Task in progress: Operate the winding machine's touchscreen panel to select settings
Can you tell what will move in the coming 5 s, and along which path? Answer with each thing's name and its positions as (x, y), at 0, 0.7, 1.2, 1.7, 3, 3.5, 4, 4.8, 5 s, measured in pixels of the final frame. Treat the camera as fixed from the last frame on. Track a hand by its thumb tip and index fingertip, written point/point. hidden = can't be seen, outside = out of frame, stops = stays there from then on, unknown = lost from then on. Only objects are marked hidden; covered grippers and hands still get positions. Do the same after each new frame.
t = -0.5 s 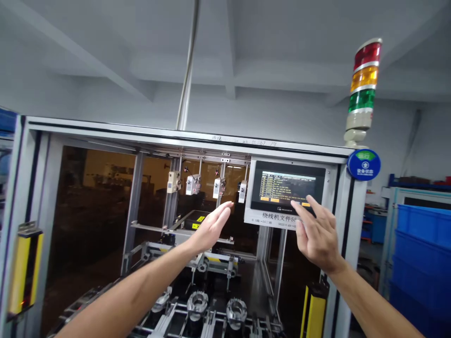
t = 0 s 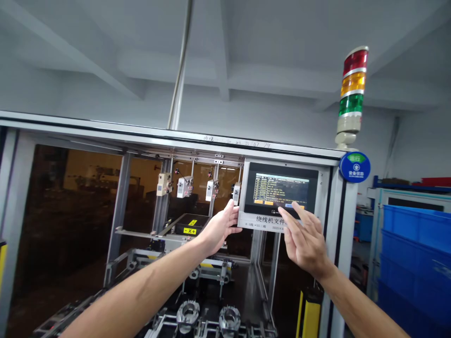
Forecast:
left hand: (231, 200)/(244, 209) (236, 202)/(249, 207) (237, 204)/(249, 208) (236, 204)/(249, 209) (239, 204)/(250, 208) stops
right hand: (287, 228)/(283, 215) (280, 224)/(275, 210) (280, 225)/(275, 212) (281, 227)/(277, 214) (277, 225)/(275, 208) (280, 226)/(277, 209) (276, 225)/(273, 208) stops

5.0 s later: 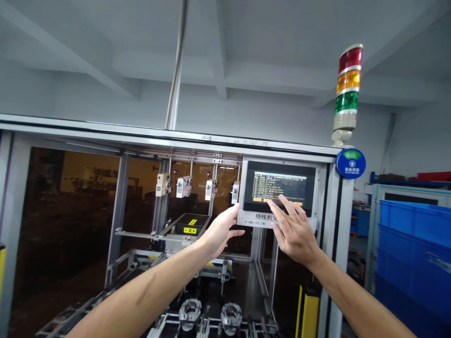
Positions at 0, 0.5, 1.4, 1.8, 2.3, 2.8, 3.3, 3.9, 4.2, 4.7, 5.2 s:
right hand: (275, 222)/(272, 205) (289, 217)/(293, 200) (313, 211)/(319, 194) (312, 209)/(317, 194) (283, 221)/(284, 206) (272, 219)/(269, 203) (283, 217)/(285, 201) (311, 208)/(320, 192) (312, 208)/(319, 192) (298, 213)/(303, 197) (273, 218)/(270, 202)

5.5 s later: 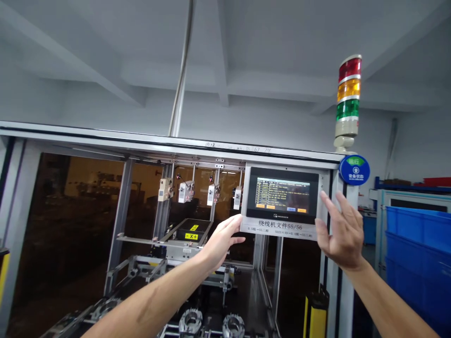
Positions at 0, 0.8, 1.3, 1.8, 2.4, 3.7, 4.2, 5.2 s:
left hand: (240, 216)/(249, 216) (240, 217)/(247, 216) (240, 217)/(246, 216) (240, 217)/(245, 215) (243, 219)/(245, 215) (250, 229)/(248, 215) (251, 231)/(248, 216) (254, 237)/(249, 217)
right hand: (314, 218)/(322, 200) (324, 216)/(331, 198) (324, 216)/(331, 198) (324, 215)/(329, 198) (324, 216)/(330, 198) (323, 215)/(328, 199) (284, 229)/(281, 210) (319, 218)/(324, 201)

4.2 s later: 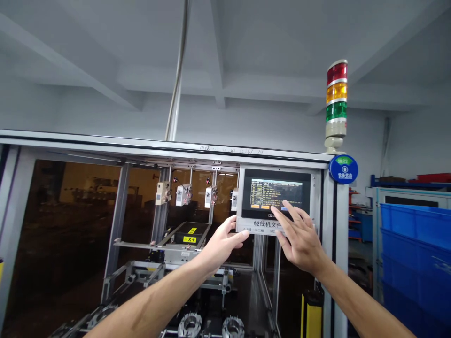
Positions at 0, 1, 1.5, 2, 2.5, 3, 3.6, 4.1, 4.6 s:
right hand: (279, 229)/(276, 211) (313, 217)/(317, 201) (314, 217)/(317, 201) (301, 222)/(303, 206) (274, 230)/(270, 212) (276, 229)/(275, 211) (305, 217)/(309, 202) (307, 217)/(308, 202) (277, 231)/(275, 212)

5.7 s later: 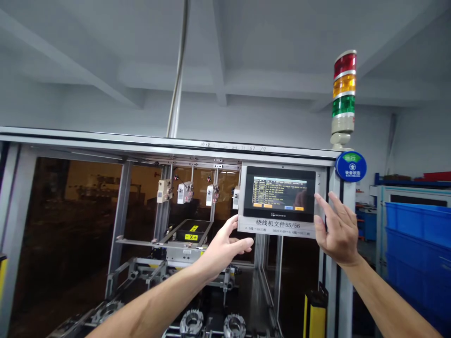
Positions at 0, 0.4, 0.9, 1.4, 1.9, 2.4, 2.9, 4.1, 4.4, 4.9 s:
right hand: (316, 216)/(319, 200) (316, 216)/(319, 199) (297, 225)/(297, 207) (279, 227)/(276, 208) (322, 216)/(324, 199) (323, 215)/(325, 197) (324, 215)/(325, 198) (276, 220)/(270, 206) (272, 220)/(265, 206) (270, 220)/(264, 205)

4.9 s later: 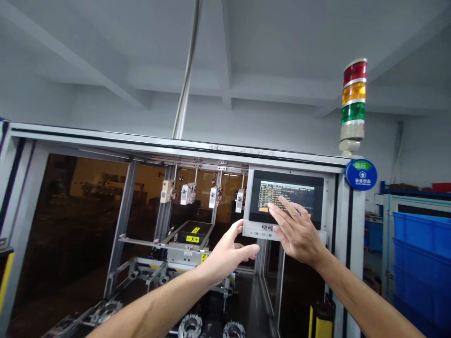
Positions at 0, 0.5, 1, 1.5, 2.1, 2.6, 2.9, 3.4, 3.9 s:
right hand: (276, 225)/(271, 210) (302, 222)/(305, 203) (322, 221)/(328, 203) (326, 221)/(330, 204) (320, 233)/(317, 218) (319, 236)/(319, 220) (313, 234)/(313, 218) (297, 231)/(295, 215) (296, 230)/(295, 215)

